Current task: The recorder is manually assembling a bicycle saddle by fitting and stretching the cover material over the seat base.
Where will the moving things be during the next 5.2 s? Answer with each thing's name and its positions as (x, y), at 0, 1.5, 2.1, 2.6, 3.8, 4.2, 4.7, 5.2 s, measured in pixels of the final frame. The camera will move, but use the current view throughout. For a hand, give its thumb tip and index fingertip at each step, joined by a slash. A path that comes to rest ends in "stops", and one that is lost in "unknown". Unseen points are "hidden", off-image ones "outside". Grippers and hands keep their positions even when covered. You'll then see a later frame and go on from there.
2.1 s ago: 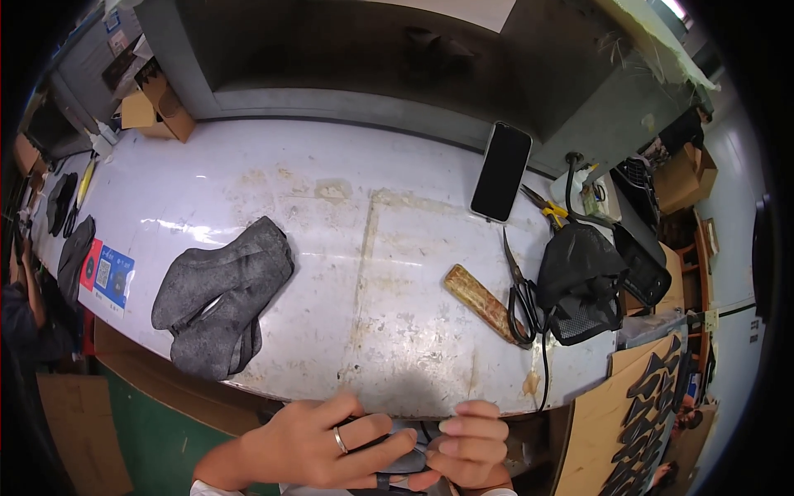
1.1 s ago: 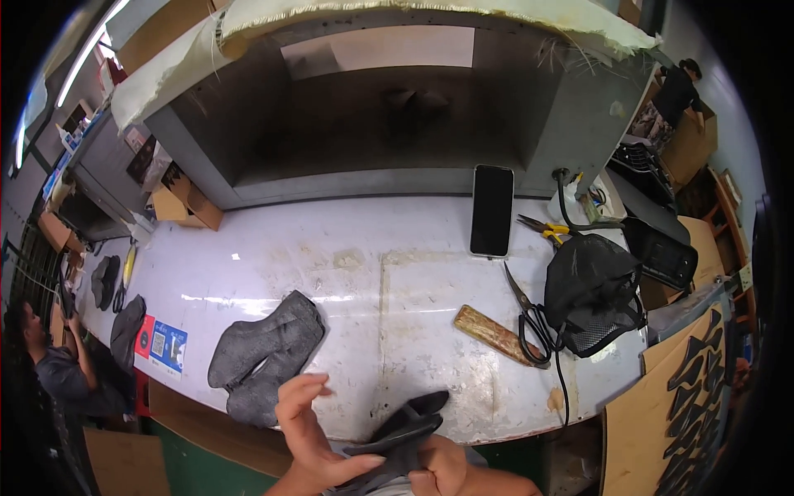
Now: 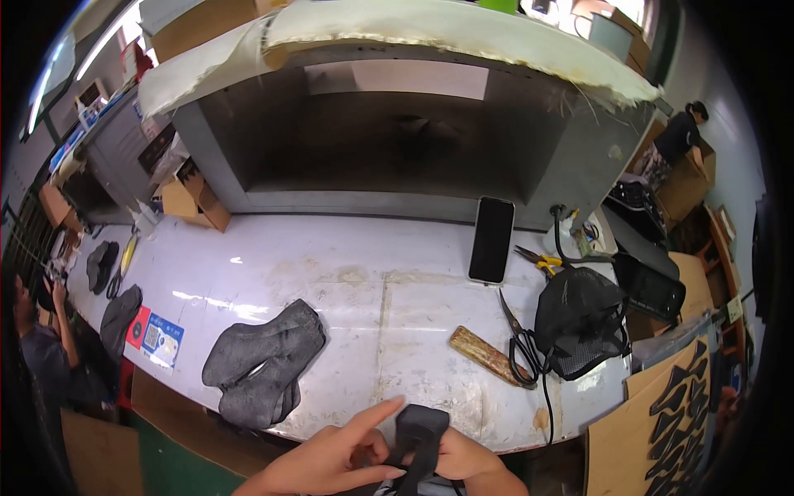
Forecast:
black bicycle saddle with cover: (419, 456) (423, 480) (423, 462) (421, 465) (427, 451) (427, 457) (425, 445) (419, 435)
left hand: (394, 477)/(395, 404) (400, 485)/(427, 450) (387, 475)/(402, 440) (389, 478)/(405, 445) (391, 473)/(402, 434) (392, 479)/(405, 444) (397, 476)/(399, 424) (391, 465)/(383, 418)
right hand: (407, 457)/(397, 451) (417, 464)/(422, 454) (407, 476)/(407, 454) (404, 481)/(396, 456) (410, 477)/(393, 454) (436, 454)/(400, 454) (405, 481)/(388, 431) (394, 480)/(384, 424)

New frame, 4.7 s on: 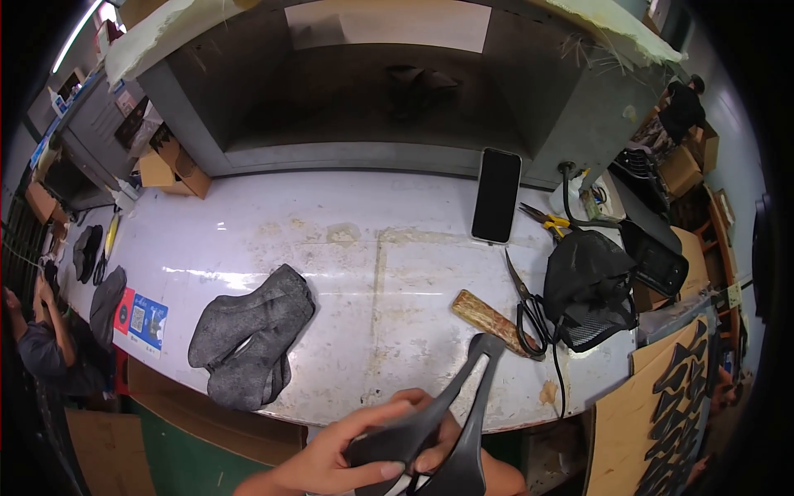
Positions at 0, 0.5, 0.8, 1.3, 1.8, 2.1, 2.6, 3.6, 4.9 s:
black bicycle saddle with cover: (432, 428) (424, 416) (424, 414) (387, 367) (383, 352) (386, 350) (388, 363) (342, 420) (369, 414)
left hand: (401, 465)/(403, 406) (394, 453)/(384, 398) (400, 452)/(389, 400) (372, 406)/(321, 357) (376, 401)/(321, 355) (375, 390)/(330, 345) (380, 419)/(346, 371) (365, 466)/(370, 408) (391, 461)/(384, 416)
right hand: (410, 469)/(390, 410) (398, 467)/(385, 401) (429, 406)/(413, 384) (410, 437)/(412, 465) (423, 433)/(401, 444) (438, 494)/(416, 412) (451, 405)/(467, 374) (387, 430)/(398, 425) (401, 410)/(411, 414)

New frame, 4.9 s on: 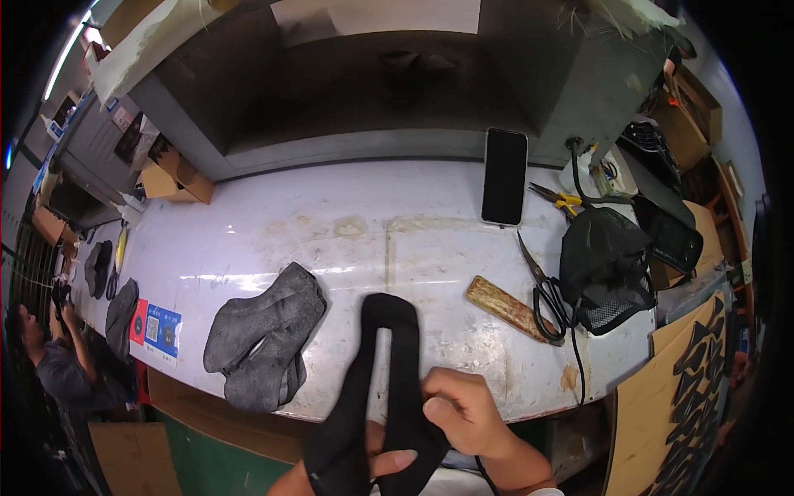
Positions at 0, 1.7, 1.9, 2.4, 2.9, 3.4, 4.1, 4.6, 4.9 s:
black bicycle saddle with cover: (385, 409) (329, 438) (341, 433) (375, 440) (381, 450) (384, 444) (374, 425) (378, 425) (397, 388)
left hand: (408, 457)/(400, 410) (285, 411)/(337, 370) (287, 394)/(385, 377) (329, 400)/(387, 375) (393, 421)/(408, 375) (401, 419)/(400, 423) (379, 403)/(392, 394) (374, 388)/(404, 400) (378, 463)/(411, 402)
right hand: (415, 404)/(427, 408) (379, 425)/(391, 439) (394, 424)/(409, 438) (417, 410)/(419, 403) (411, 391)/(412, 398) (411, 385)/(418, 388) (426, 433)/(411, 441) (424, 438)/(413, 444) (432, 423)/(426, 426)

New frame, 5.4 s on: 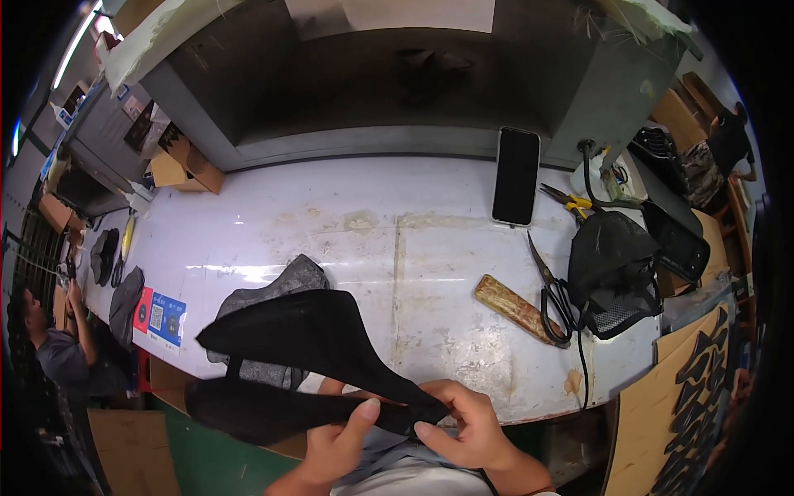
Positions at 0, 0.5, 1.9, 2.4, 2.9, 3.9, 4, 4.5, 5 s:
black bicycle saddle with cover: (304, 366) (309, 362) (393, 440) (420, 449) (415, 409) (317, 84) stops
black bicycle saddle with cover: (433, 73) (433, 73) (433, 73) (433, 73) (433, 73) (428, 113) (396, 129) (391, 432) (398, 454)
left hand: (374, 407)/(352, 362) (370, 408)/(367, 372) (408, 408)/(400, 395) (419, 394)/(424, 398) (407, 331)/(411, 340) (418, 151)/(420, 138) (410, 152)/(385, 135) (410, 427)/(414, 409) (420, 451)/(413, 440)
right hand: (419, 428)/(424, 396) (423, 428)/(449, 400) (413, 403)/(428, 367) (436, 393)/(442, 414) (489, 387)/(478, 396) (479, 389)/(479, 393) (480, 388)/(479, 393) (454, 395)/(454, 394) (408, 419)/(417, 426)

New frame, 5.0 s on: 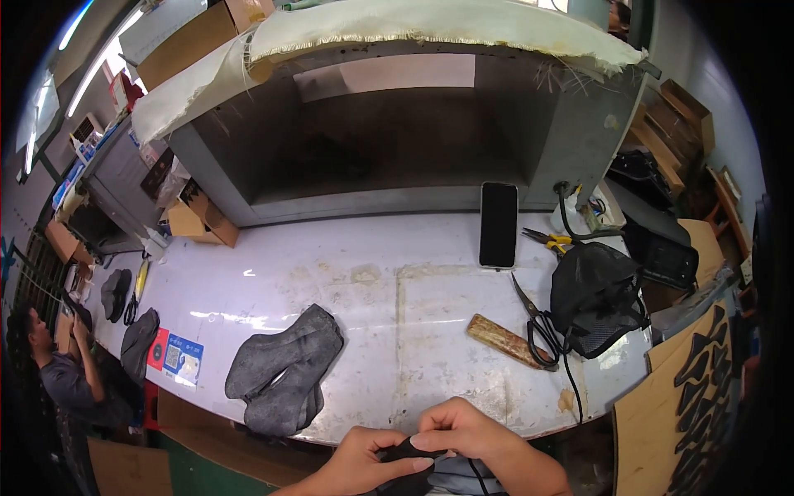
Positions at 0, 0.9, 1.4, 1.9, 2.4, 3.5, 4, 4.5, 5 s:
black bicycle saddle with cover: (407, 469) (396, 459) (402, 457) (401, 453) (385, 447) (399, 467) (404, 457) (396, 438) (384, 425)
left hand: (427, 467)/(419, 458) (393, 435)/(395, 426) (394, 421)/(394, 412) (381, 416)/(380, 408) (348, 413)/(347, 405) (416, 418)/(412, 431) (419, 422)/(406, 444) (387, 421)/(384, 430) (358, 400)/(365, 403)
right hand: (414, 441)/(423, 447) (409, 434)/(419, 442) (405, 439)/(411, 452) (405, 478)/(417, 484) (415, 489)/(435, 485) (427, 442)/(421, 433) (440, 421)/(429, 413) (429, 441)/(434, 412) (416, 434)/(389, 416)

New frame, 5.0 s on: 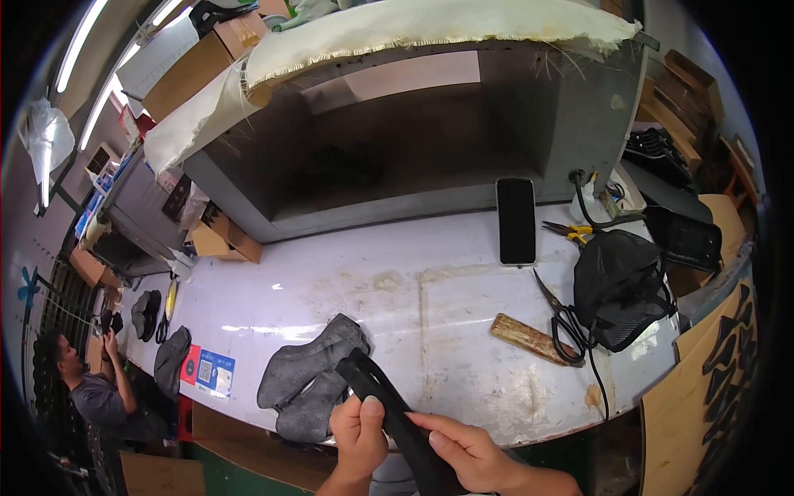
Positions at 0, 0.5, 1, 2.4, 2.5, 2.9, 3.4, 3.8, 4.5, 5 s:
black bicycle saddle with cover: (403, 428) (415, 407) (426, 394) (398, 456) (398, 453) (399, 445) (400, 444) (409, 436) (417, 424) (445, 422)
left hand: (380, 404)/(388, 407) (422, 432)/(439, 441) (447, 441)/(439, 459) unknown
right hand: (435, 436)/(410, 419) (451, 418)/(432, 397) (452, 410)/(440, 387) (444, 424)/(443, 448) (459, 399)/(447, 422) (442, 414)/(440, 432) (442, 419)/(445, 439) (449, 418)/(447, 435) (472, 402)/(484, 384) (424, 452)/(434, 411)

